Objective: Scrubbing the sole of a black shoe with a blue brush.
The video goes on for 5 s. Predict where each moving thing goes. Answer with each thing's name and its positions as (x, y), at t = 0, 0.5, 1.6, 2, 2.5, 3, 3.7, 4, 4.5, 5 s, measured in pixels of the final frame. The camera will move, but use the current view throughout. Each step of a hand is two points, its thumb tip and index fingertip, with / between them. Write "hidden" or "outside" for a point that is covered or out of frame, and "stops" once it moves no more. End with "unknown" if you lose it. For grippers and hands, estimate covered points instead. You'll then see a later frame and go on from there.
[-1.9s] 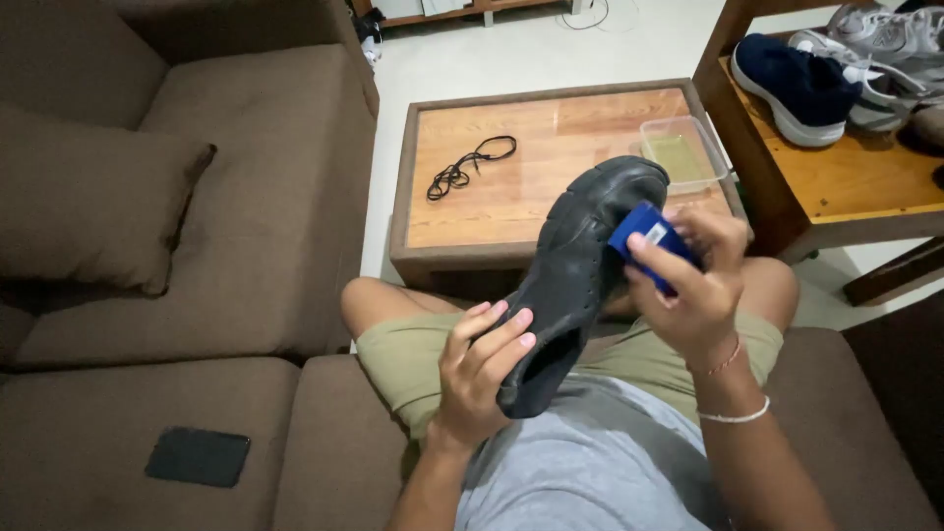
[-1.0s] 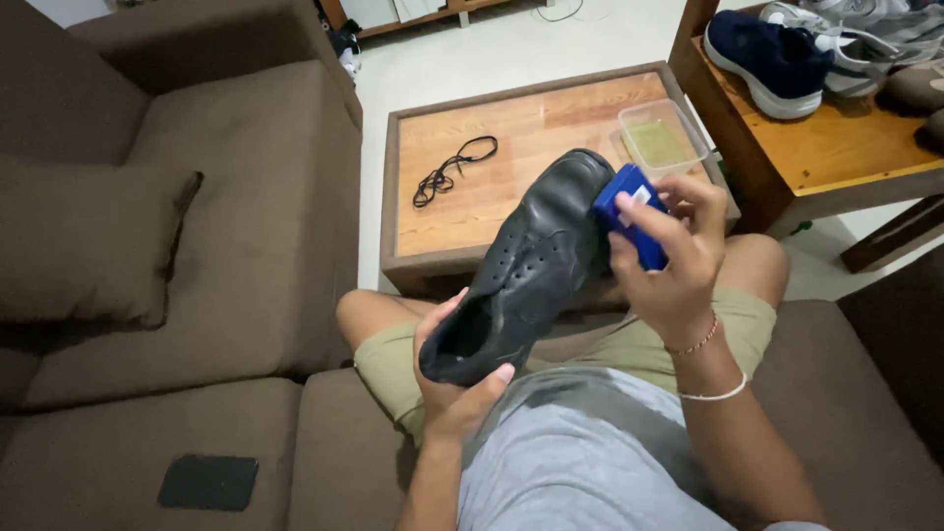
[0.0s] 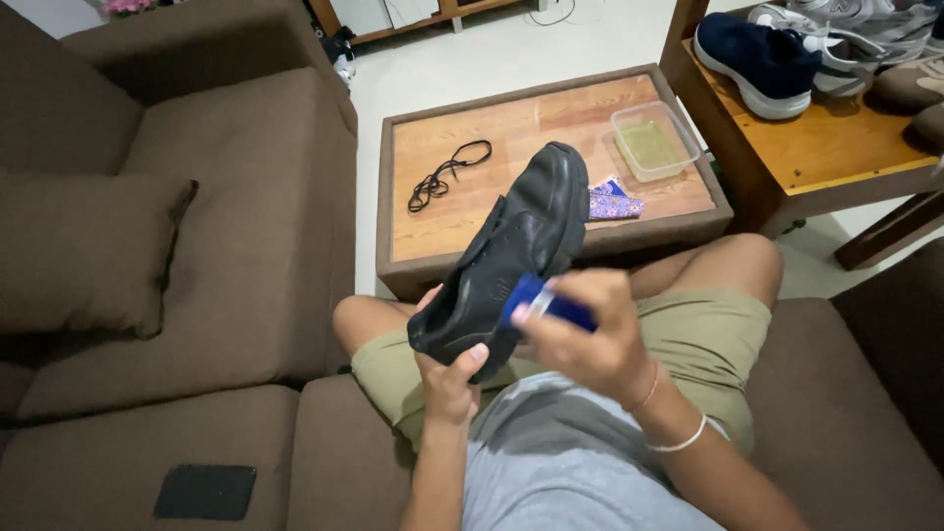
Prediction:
black leather shoe: (506, 265) (507, 274) (510, 261) (509, 255) (510, 254) (517, 251) (503, 236) (509, 239) (534, 246) (531, 242)
blue shoe brush: (549, 307) (575, 290) (560, 286) (571, 276) (589, 254) (566, 283) (551, 309) (552, 296) (612, 223) (592, 260)
left hand: (490, 345)/(437, 287) (493, 354)/(442, 297) (452, 329)/(443, 318) (443, 332)/(445, 317) (449, 340)/(449, 319) (470, 350)/(462, 328) (498, 331)/(482, 345) (486, 324)/(480, 342) (531, 356)/(496, 367) (546, 369)/(502, 374)
right hand: (532, 326)/(519, 320) (557, 299)/(557, 271) (543, 299)/(534, 279) (556, 288)/(548, 264) (573, 269)/(571, 241) (554, 294)/(544, 276) (546, 326)/(534, 302) (547, 317)/(533, 294) (600, 240)/(607, 203) (578, 282)/(578, 252)

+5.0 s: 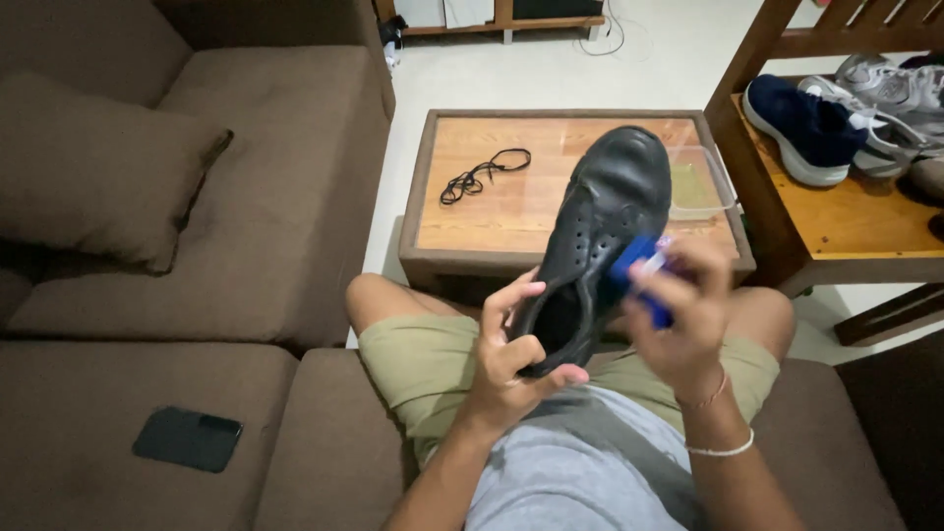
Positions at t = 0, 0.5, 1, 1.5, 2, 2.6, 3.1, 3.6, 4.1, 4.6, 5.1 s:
black leather shoe: (594, 248) (593, 254) (596, 258) (599, 263) (572, 252) (557, 225) (592, 227) (566, 230) (550, 225) (549, 240) (538, 240)
blue shoe brush: (647, 277) (633, 255) (671, 196) (688, 210) (633, 264) (570, 341) (653, 226) (616, 250) (580, 253) (579, 244) (584, 256)
left hand: (589, 372)/(538, 370) (588, 384)/(528, 379) (600, 390)/(539, 392) (603, 385)/(555, 387) (566, 361)/(526, 370) (502, 277)/(504, 312) (585, 210)/(571, 205) (571, 216)/(540, 226) (529, 196)/(517, 210) (519, 209)/(522, 220) (492, 212)/(496, 210)
right hand: (627, 296)/(635, 267) (621, 265)/(610, 253) (651, 208)/(655, 179) (679, 217)/(692, 179) (614, 285)/(629, 248) (554, 364)/(554, 335) (632, 233)/(656, 199) (590, 256)/(606, 228) (554, 262)/(554, 235) (556, 259)/(552, 232) (561, 265)/(558, 241)

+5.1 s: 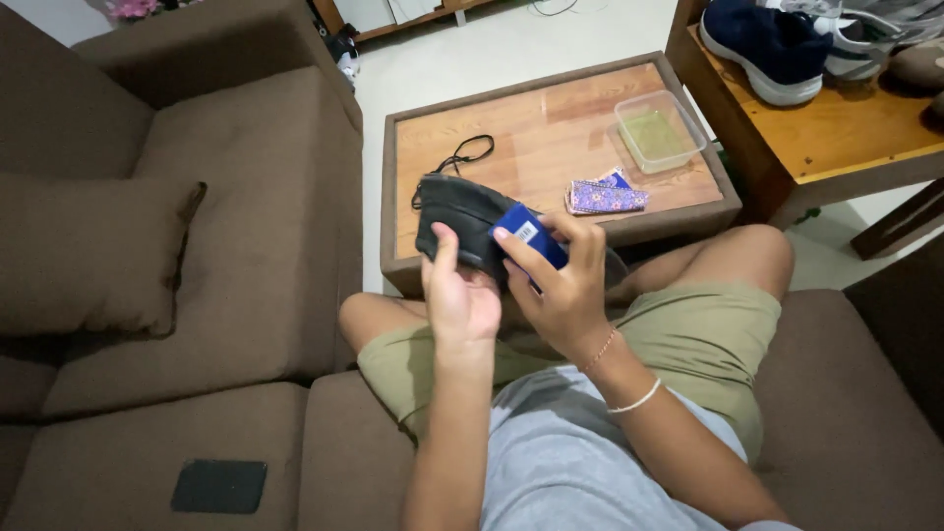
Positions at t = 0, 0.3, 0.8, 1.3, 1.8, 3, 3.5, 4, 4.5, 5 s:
black leather shoe: (490, 233) (486, 232) (479, 230) (466, 226) (483, 236) (497, 222) (509, 221) (517, 251) (510, 225) (468, 206)
blue shoe brush: (531, 242) (570, 251) (589, 253) (595, 264) (572, 260) (544, 278) (530, 237) (547, 201) (553, 233) (571, 266)
left hand: (435, 216)/(442, 212) (415, 220)/(423, 213) (404, 217)/(419, 208) (372, 220)/(389, 209) (424, 221)/(431, 216) (441, 220)/(477, 212) (470, 218)/(499, 212) (473, 202)/(492, 199) (477, 178)/(476, 175) (426, 177)/(426, 175)
right hand: (512, 255)/(500, 233) (548, 260)/(545, 236) (564, 260)/(564, 238) (573, 270)/(571, 248) (551, 270)/(545, 246) (526, 296)/(515, 274) (512, 258)/(496, 239) (527, 220)/(506, 202) (535, 250)/(515, 230) (554, 276)/(536, 254)

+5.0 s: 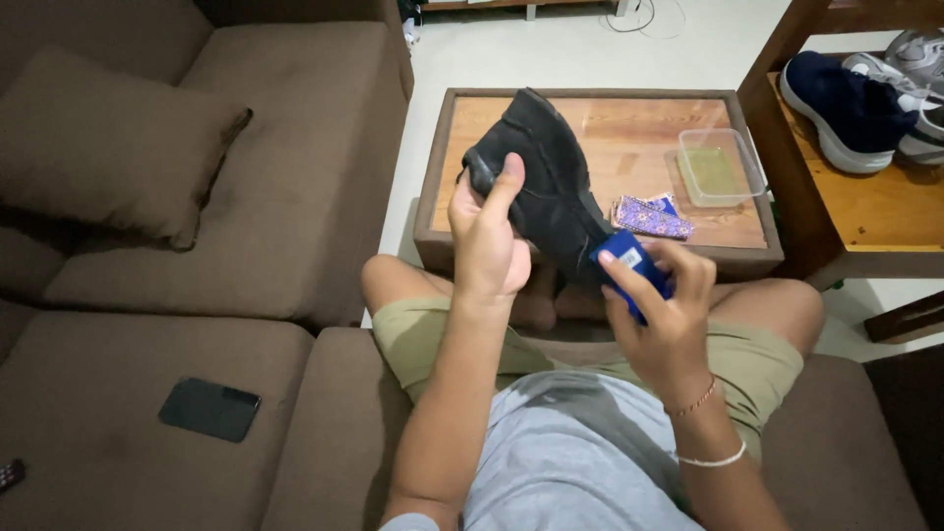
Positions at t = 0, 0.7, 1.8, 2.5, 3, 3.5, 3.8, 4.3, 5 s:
black leather shoe: (549, 189) (528, 196) (527, 202) (556, 222) (590, 168) (640, 176) (636, 182) (629, 219) (625, 242)
blue shoe brush: (633, 271) (618, 240) (647, 264) (668, 253) (643, 252) (664, 226) (640, 268) (666, 281) (731, 225)
left hand: (518, 150)/(514, 149) (471, 172)/(475, 168) (433, 172)/(451, 165) (472, 167)/(503, 169) (580, 250)/(576, 234) (582, 273)/(559, 287) (580, 281)/(549, 304) (555, 308)/(514, 328) (574, 337)/(520, 350)
right hand: (610, 278)/(602, 252) (588, 249)/(588, 222) (618, 266)/(626, 246) (653, 278)/(669, 238) (638, 269)/(643, 233) (639, 248)/(633, 222) (618, 282)/(603, 272) (639, 288)/(628, 289) (707, 239)/(709, 207)

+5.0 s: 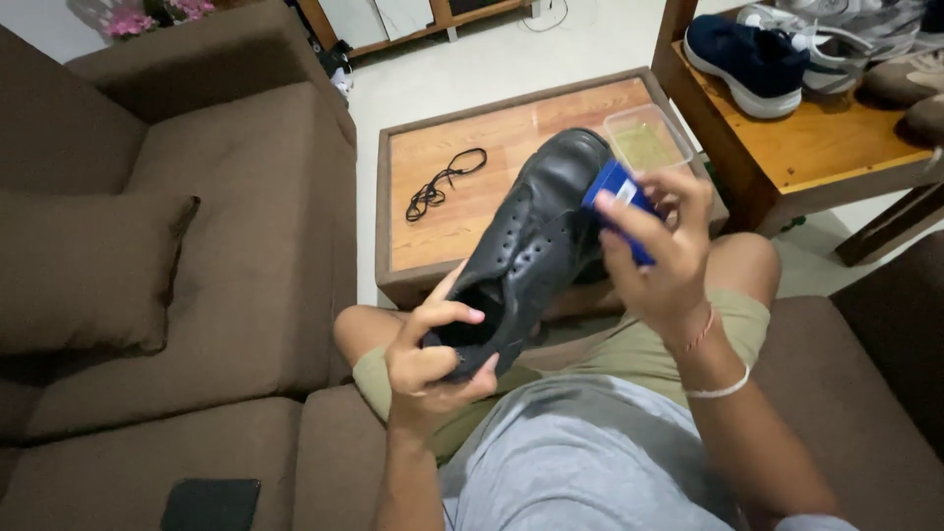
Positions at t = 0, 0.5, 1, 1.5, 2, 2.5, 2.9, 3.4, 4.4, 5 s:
black leather shoe: (528, 251) (526, 260) (535, 266) (535, 273) (532, 282) (535, 279) (536, 269) (525, 269) stops
blue shoe brush: (624, 209) (594, 244) (587, 290) (569, 282) (573, 274) (604, 236) (614, 248) (627, 241) (575, 298) (597, 248)
left hand: (501, 354)/(457, 378) (510, 358)/(472, 380) (514, 358)/(477, 382) (518, 369)/(483, 392) (522, 368)/(490, 393) (520, 367)/(485, 392) (505, 350)/(471, 375) (483, 347)/(448, 375) (474, 339)/(441, 369) (480, 332)/(449, 360)
right hand: (608, 227)/(599, 197) (582, 266)/(569, 238) (576, 308)/(572, 285) (555, 299)/(546, 284) (564, 292)/(558, 277) (591, 250)/(591, 229) (602, 262)/(604, 243) (609, 257)/(614, 235) (556, 319)/(551, 315) (578, 256)/(570, 244)

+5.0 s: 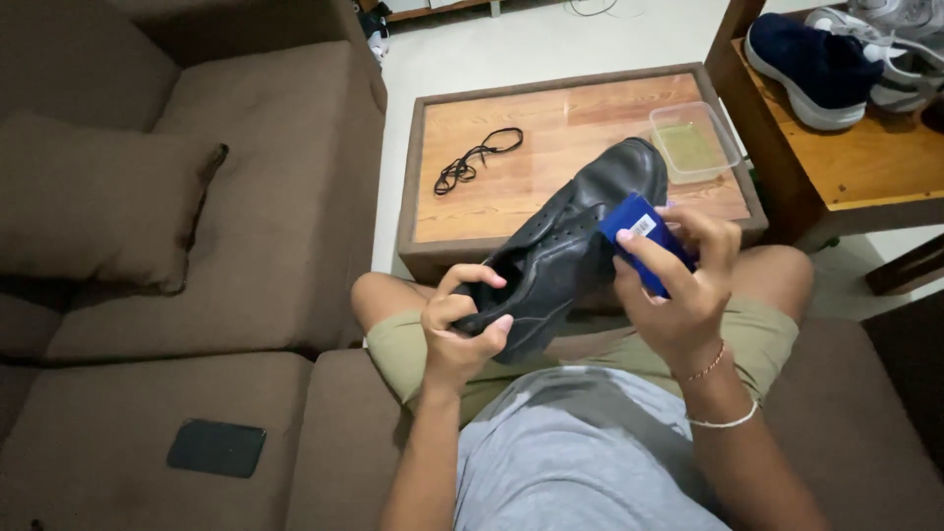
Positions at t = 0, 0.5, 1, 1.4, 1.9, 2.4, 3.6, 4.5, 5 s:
black leather shoe: (563, 249) (565, 250) (580, 252) (587, 254) (581, 257) (578, 255) (571, 235) (561, 228) (569, 235)
blue shoe brush: (646, 243) (599, 272) (610, 260) (616, 250) (627, 225) (666, 189) (628, 246) (637, 218) (636, 228)
left hand: (514, 315)/(478, 338) (518, 315)/(485, 336) (550, 332)/(513, 353) (561, 335)/(526, 362) (556, 338)/(521, 366) (549, 337)/(520, 365) (530, 319)/(505, 338) (532, 303)/(503, 329) (550, 302)/(527, 323)
right hand: (624, 250)/(619, 236) (580, 289)/(570, 275) (592, 272)/(582, 258) (594, 260)/(589, 246) (612, 237)/(606, 219) (648, 196)/(650, 171) (614, 258)/(621, 240) (621, 226)/(629, 202) (624, 237)/(634, 213)

